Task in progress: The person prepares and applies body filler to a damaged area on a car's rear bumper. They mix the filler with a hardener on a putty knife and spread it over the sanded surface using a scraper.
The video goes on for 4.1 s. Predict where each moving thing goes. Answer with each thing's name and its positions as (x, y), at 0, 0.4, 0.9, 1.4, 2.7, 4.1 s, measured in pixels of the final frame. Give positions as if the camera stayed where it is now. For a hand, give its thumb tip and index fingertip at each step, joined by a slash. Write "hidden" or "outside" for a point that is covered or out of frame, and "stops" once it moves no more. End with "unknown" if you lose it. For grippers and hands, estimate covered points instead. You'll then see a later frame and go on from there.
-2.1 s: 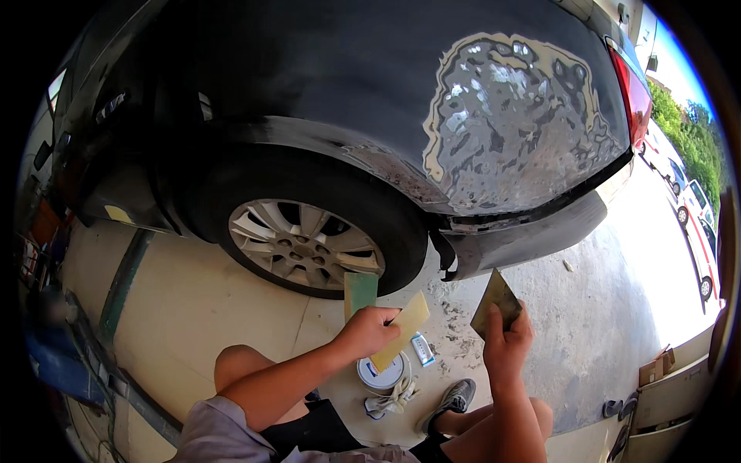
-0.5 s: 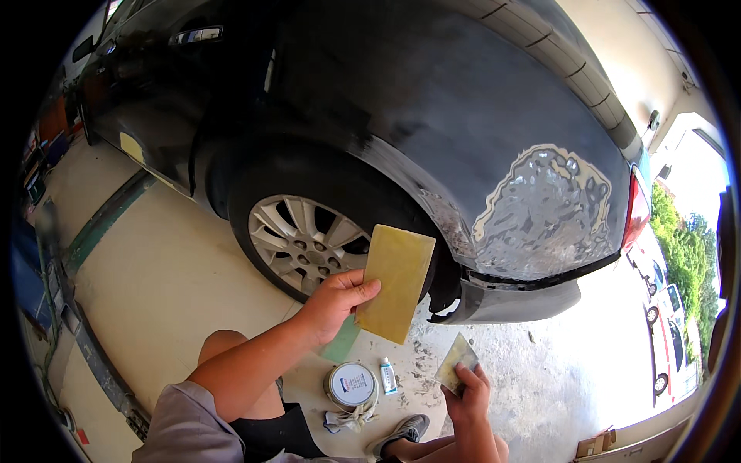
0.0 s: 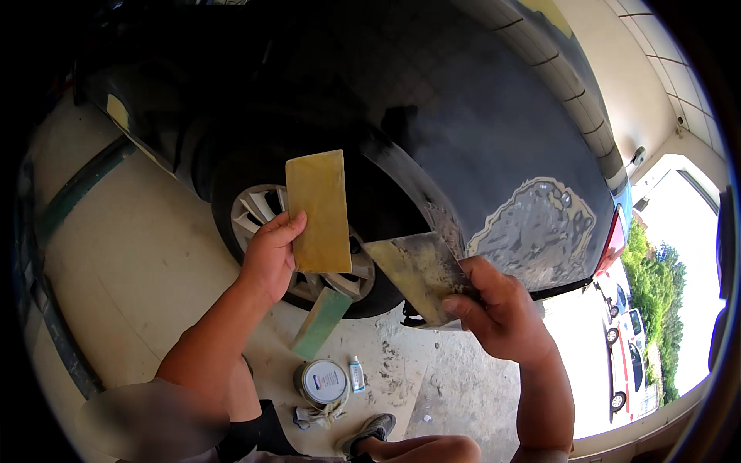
yellow rectangular mixing board: (320, 212) (313, 210) (342, 240) (341, 260) (369, 298) (360, 321)
stained metal scraper: (419, 275) (462, 247) (500, 266) (597, 264) (566, 275) (432, 357)
left hand: (300, 210)/(316, 209) (294, 210)/(311, 208) (321, 233)/(337, 233) (320, 254)/(334, 248) (358, 291)/(368, 290) (356, 331)/(359, 320)
right hand: (447, 308)/(457, 293) (470, 247)/(482, 246) (522, 262)/(522, 271) (597, 279)/(584, 265) (546, 279)/(537, 281) (427, 380)/(426, 375)

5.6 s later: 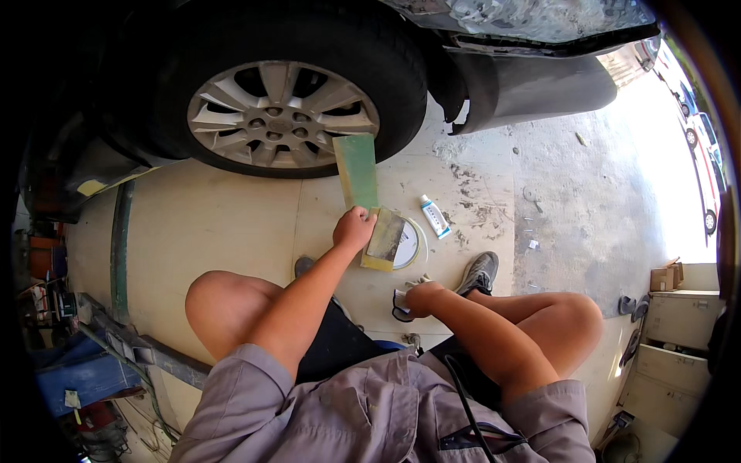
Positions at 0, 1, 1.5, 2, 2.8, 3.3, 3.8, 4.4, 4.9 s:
white work glove with blue cuff: hidden hidden hidden hidden (411, 152) (394, 148) (396, 146) (406, 196) (440, 194)
white work glove with blue cuff: hidden hidden hidden hidden (460, 181) (479, 168) (482, 168) (427, 211) (458, 176)
left hand: (375, 217)/(364, 215) (433, 173)/(439, 156) (411, 175)/(426, 166) (402, 174)/(409, 162) (378, 128)/(395, 133) (363, 123)/(381, 115) (376, 128)/(391, 123) (410, 175)/(412, 166) (438, 214)/(442, 185)
right hand: (412, 314)/(416, 307) (453, 173)/(469, 194) (448, 177)/(450, 195) (435, 182)/(438, 176) (477, 157)/(463, 162) (510, 151)/(493, 151) (501, 155)/(482, 156) (421, 191)/(415, 196) (443, 185)/(428, 192)

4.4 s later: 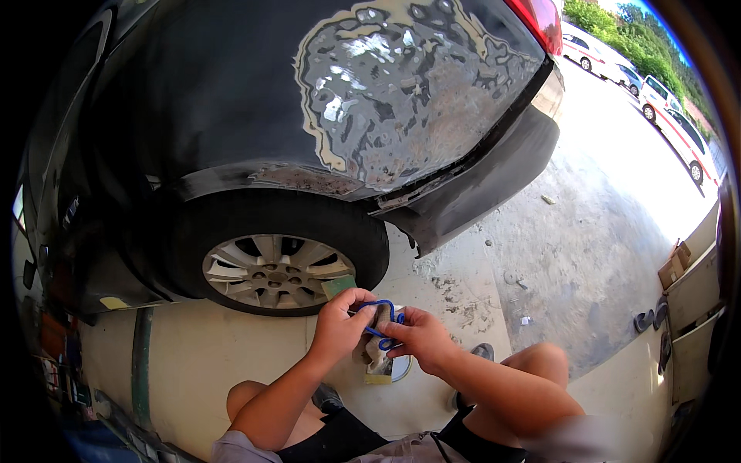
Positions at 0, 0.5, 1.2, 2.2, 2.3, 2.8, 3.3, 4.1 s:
white work glove with blue cuff: (375, 326) (398, 320) (355, 311) (329, 314) (308, 316) hidden hidden hidden
white work glove with blue cuff: (394, 333) (412, 301) hidden (363, 363) (364, 345) (392, 319) (397, 343) (395, 327)
left hand: (374, 311)/(375, 303) (397, 336)/(396, 314) (355, 299)/(371, 291) (349, 279)/(368, 279) (338, 283)/(353, 278) (383, 337)/(387, 328) (387, 338)/(389, 336) (377, 317)/(383, 327)
right hand: (384, 320)/(384, 324) (400, 312)/(392, 319) (349, 377)/(361, 369) (349, 367)/(359, 364) (362, 338)/(368, 343) (385, 309)/(387, 327) (384, 309)/(397, 331) (409, 296)/(413, 291)

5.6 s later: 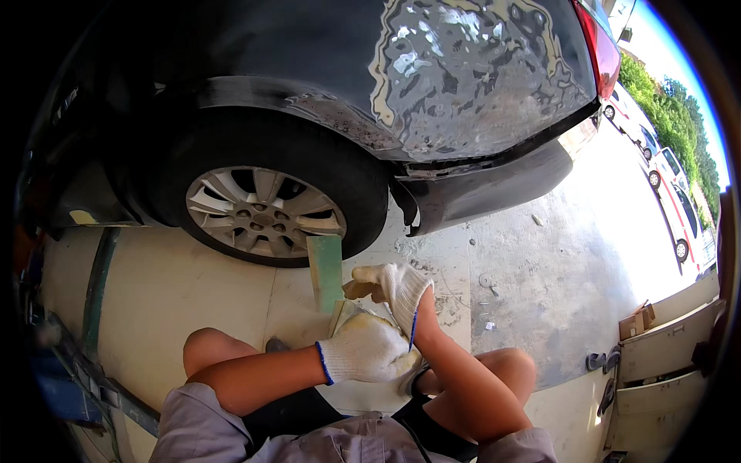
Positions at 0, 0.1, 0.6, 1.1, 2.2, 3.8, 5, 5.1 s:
yellow rectangular mixing board: hidden hidden hidden hidden hidden (342, 335) (360, 324) (359, 325)
stained metal scraper: (379, 333) (379, 333) (379, 333) hidden hidden (351, 314) (370, 300) (369, 301)
white work glove with blue cuff: (395, 289) (402, 290) (407, 297) (389, 319) hidden hidden hidden hidden
left hand: (416, 358)/(397, 356) (416, 360)/(397, 358) (428, 382)/(405, 378) (425, 394)/(402, 388) (409, 334)/(405, 325) (351, 325)/(340, 314) (354, 287)/(361, 283) (353, 286)/(361, 283)
right hand: (372, 278)/(363, 280) (373, 271)/(360, 280) (384, 269)/(374, 238) (343, 312)/(335, 285) (354, 334)/(350, 326) (380, 322)/(394, 315) (380, 298)/(373, 289) (380, 297)/(374, 288)

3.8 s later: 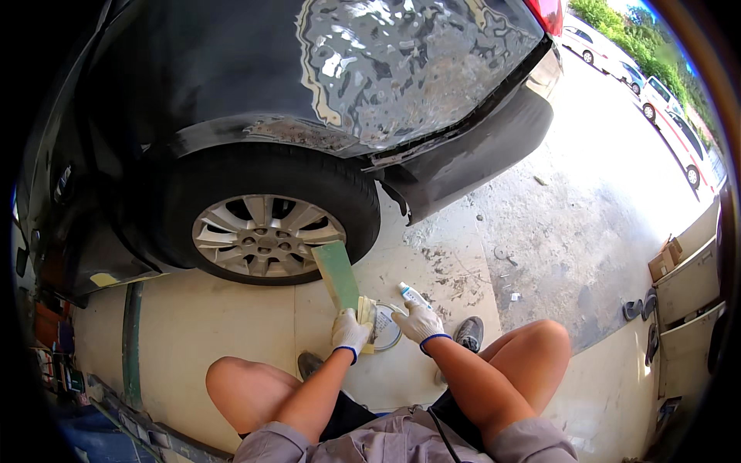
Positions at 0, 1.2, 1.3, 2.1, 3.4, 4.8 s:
yellow rectangular mixing board: (365, 336) (373, 321) (373, 322) (364, 291) (353, 285) (364, 304)
stained metal scraper: (367, 313) (373, 292) (372, 293) hidden hidden (423, 280)
left hand: (369, 323)/(357, 315) (355, 284)/(363, 279) (354, 283)/(363, 279) (347, 273)/(359, 264) (365, 303)/(355, 292) (346, 284)/(361, 270)
right hand: (393, 313)/(408, 304) (383, 290)/(376, 283) (382, 289)/(376, 281) (390, 285)/(369, 290) (417, 293)/(409, 274) (437, 272)/(422, 262)

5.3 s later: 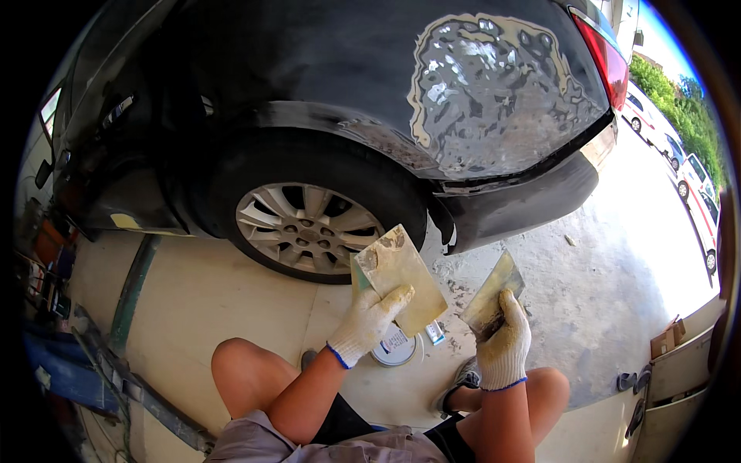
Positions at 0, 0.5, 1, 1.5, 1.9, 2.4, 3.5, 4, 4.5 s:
yellow rectangular mixing board: (401, 279) (416, 310) (380, 287) (364, 355) (375, 364) (380, 364) (334, 366) (356, 379) (305, 336)
stained metal scraper: (492, 296) (478, 282) (455, 303) (422, 346) (428, 354) (429, 355) (427, 323) (406, 342) (442, 322)
round white can lid: (393, 344) (393, 344) (393, 344) (393, 344) (393, 344) (401, 341) hidden (379, 396) (342, 337)
left hand: (408, 296)/(416, 289) (427, 322)/(434, 294) (384, 290)/(389, 275) (361, 332)/(357, 331) (371, 342)/(370, 334) (381, 347)/(372, 342) (366, 378)/(366, 378) (385, 394)/(385, 395) (334, 353)/(335, 353)
right hand: (507, 294)/(498, 286) (474, 301)/(474, 286) (454, 304)/(447, 301) (423, 340)/(420, 338) (430, 349)/(429, 347) (433, 350)/(431, 349) (430, 331)/(436, 322) (414, 346)/(418, 342) (446, 325)/(446, 324)

